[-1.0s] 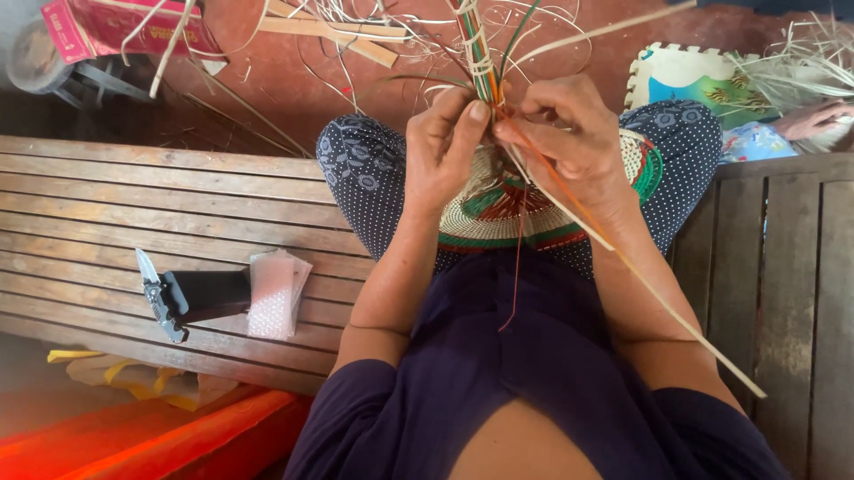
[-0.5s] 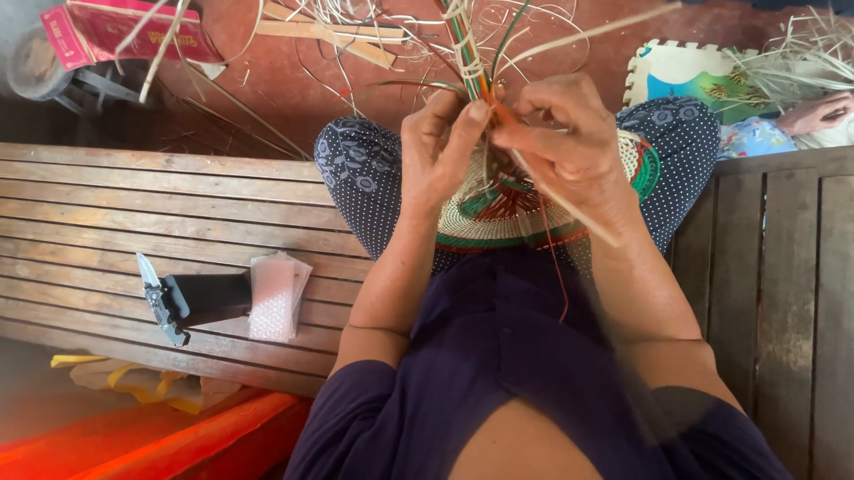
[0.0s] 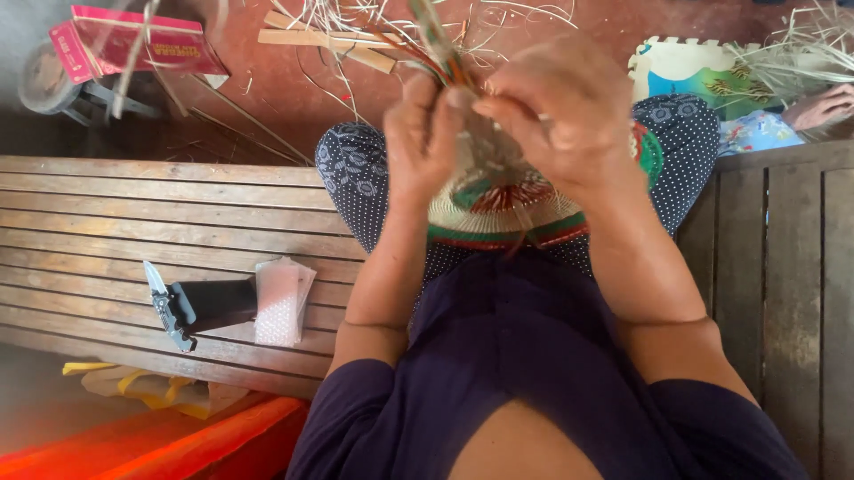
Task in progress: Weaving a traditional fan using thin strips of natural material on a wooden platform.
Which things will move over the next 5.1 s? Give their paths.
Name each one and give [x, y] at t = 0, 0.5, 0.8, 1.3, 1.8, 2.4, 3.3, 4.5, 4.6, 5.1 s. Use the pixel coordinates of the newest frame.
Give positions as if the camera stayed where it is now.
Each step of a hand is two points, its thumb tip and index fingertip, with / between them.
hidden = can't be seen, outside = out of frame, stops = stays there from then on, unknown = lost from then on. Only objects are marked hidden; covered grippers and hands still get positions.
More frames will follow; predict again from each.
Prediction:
woven fan with cream, green and red strips: [504, 189] [497, 201] [504, 206] [504, 208] [509, 209] [498, 210] [497, 197] [484, 183] [463, 159] [499, 114]
left hand: [456, 99]/[453, 114] [443, 139]/[474, 126] [448, 147]/[477, 140] [442, 156]/[466, 138] [448, 152]/[474, 142] [446, 133]/[452, 145] [443, 137]/[453, 142] [414, 102]/[426, 99] [403, 93]/[402, 80] [423, 41]/[444, 39]
right hand: [481, 105]/[491, 94] [527, 211]/[535, 202] [496, 152]/[487, 118] [499, 141]/[488, 132] [462, 98]/[472, 98] [447, 147]/[434, 135] [457, 135]/[452, 117] [437, 130]/[440, 112] [438, 171]/[447, 158] [432, 204]/[425, 182]

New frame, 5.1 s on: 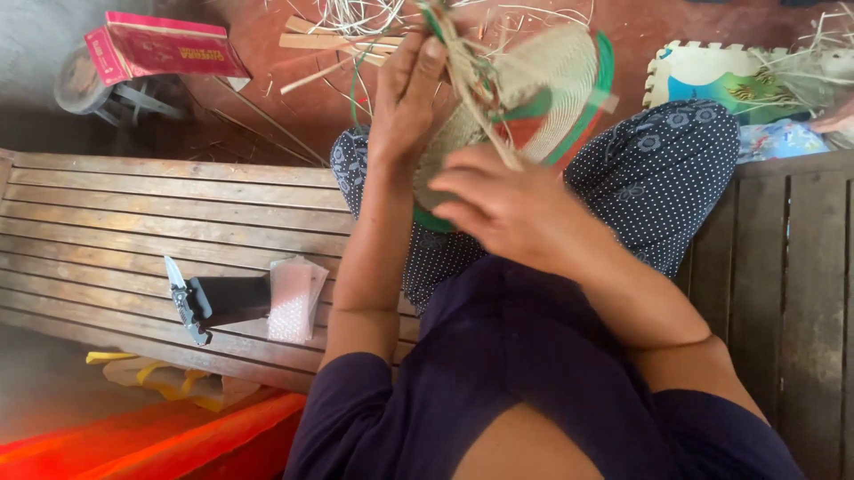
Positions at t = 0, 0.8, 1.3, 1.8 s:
woven fan with cream, green and red strips: [514, 120] [503, 195] [474, 190] [476, 189]
left hand: [439, 48]/[461, 46] [475, 119]/[500, 119] [466, 98]/[473, 102] [463, 100]/[471, 116]
right hand: [445, 209]/[439, 186] [494, 65]/[487, 75] [480, 113]/[476, 66] [481, 113]/[467, 119]

